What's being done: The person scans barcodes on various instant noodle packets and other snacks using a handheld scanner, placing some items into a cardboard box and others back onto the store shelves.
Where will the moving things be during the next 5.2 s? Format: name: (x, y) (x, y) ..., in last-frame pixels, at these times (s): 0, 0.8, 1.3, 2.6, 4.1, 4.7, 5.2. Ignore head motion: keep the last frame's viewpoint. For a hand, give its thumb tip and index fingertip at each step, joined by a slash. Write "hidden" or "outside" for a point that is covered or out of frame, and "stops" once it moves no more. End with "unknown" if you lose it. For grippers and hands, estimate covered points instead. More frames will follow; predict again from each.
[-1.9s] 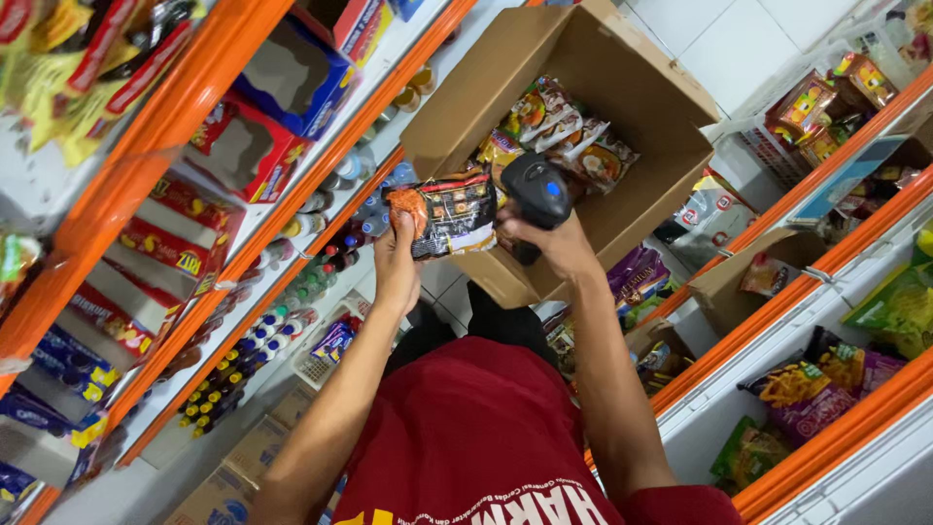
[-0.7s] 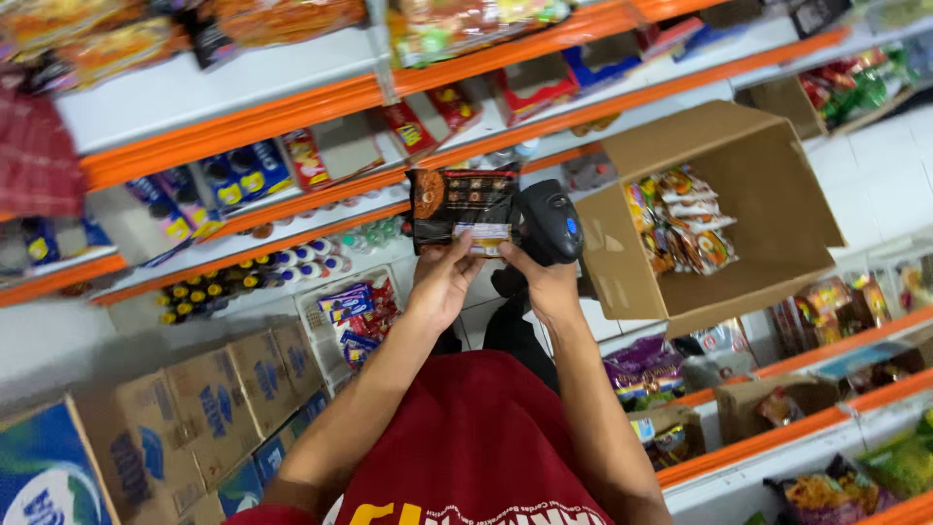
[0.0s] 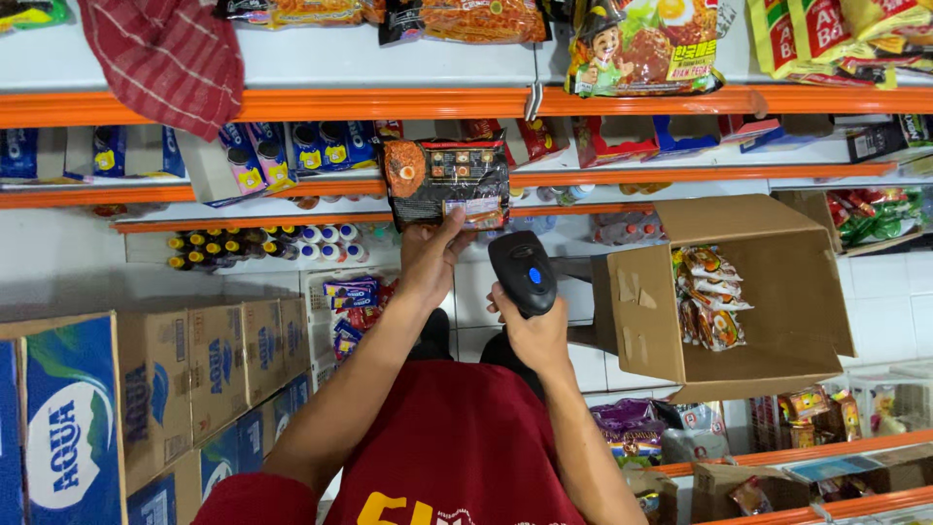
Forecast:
black handheld barcode scanner: (522, 273) (533, 243) (575, 108) outside (564, 313) (546, 302) (584, 300)
black and orange noodle packet: (446, 182) (443, 174) (461, 61) outside hidden hidden hidden
left hand: (457, 216)/(457, 207) (451, 210)/(418, 187) (411, 119)/(430, 66) outside (568, 316)/(578, 304) (576, 304)/(595, 288) (581, 319)/(597, 294)
right hand: (496, 289)/(495, 287) (498, 260)/(501, 236) (523, 114)/(546, 79) outside (563, 324)/(562, 316) (543, 315)/(550, 292) (587, 318)/(586, 315)

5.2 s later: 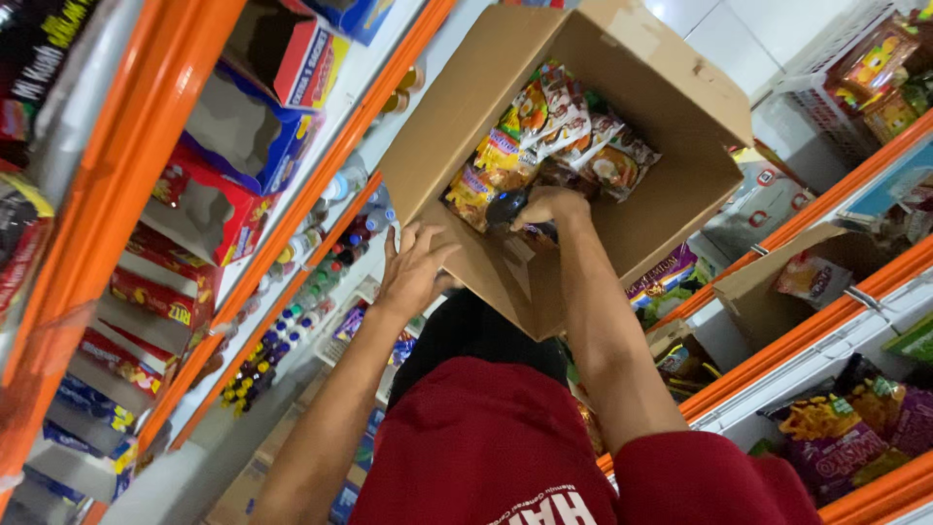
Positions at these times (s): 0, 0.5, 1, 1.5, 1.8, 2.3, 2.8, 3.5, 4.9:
black handheld barcode scanner: (509, 209) (538, 218) (517, 256) (456, 285) (388, 315) (294, 348) (233, 368) (203, 379) (200, 436)
black and orange noodle packet: hidden (480, 258) (422, 270) (362, 296) (326, 306) (249, 340) (195, 381) (171, 382) (124, 428)
left hand: (456, 286)/(458, 245) (470, 298)/(473, 243) (413, 296)/(416, 268) (346, 321)/(332, 292) (320, 323)/(346, 302) (258, 362)/(266, 346) (212, 395)/(215, 379) (189, 395)/(198, 372) (157, 435)/(154, 428)
right hand: (515, 234)/(532, 213) (522, 250)/(507, 227) (481, 290)/(489, 262) (424, 324)/(438, 291) (365, 347)/(364, 315) (293, 372)/(284, 360) (237, 390)/(227, 375) (216, 401)/(206, 384) (213, 457)/(206, 437)

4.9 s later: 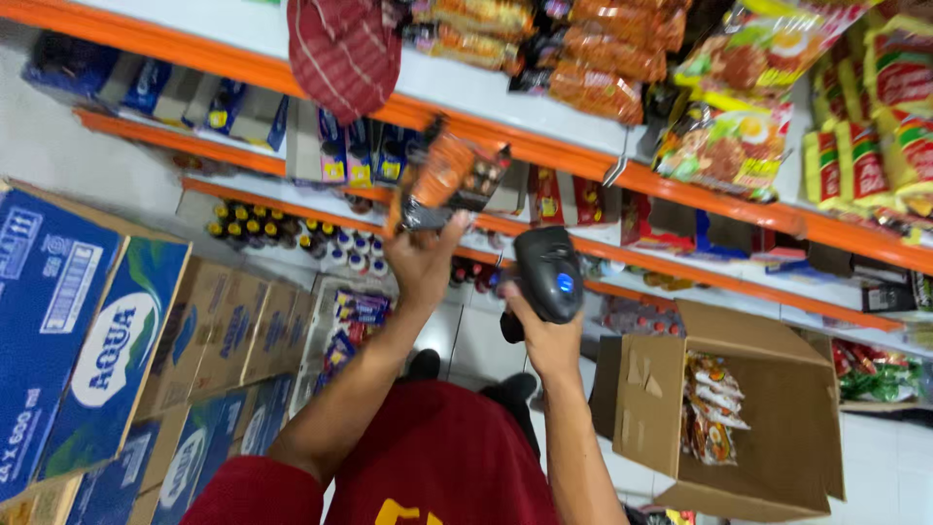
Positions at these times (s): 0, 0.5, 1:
black handheld barcode scanner: (547, 274) (655, 180) (759, 78)
black and orange noodle packet: (449, 175) (544, 146) outside
left hand: (462, 214)/(451, 203) (503, 198)/(521, 149) (602, 44)/outside
right hand: (506, 290)/(513, 271) (575, 190)/(629, 149) (708, 65)/(739, 38)

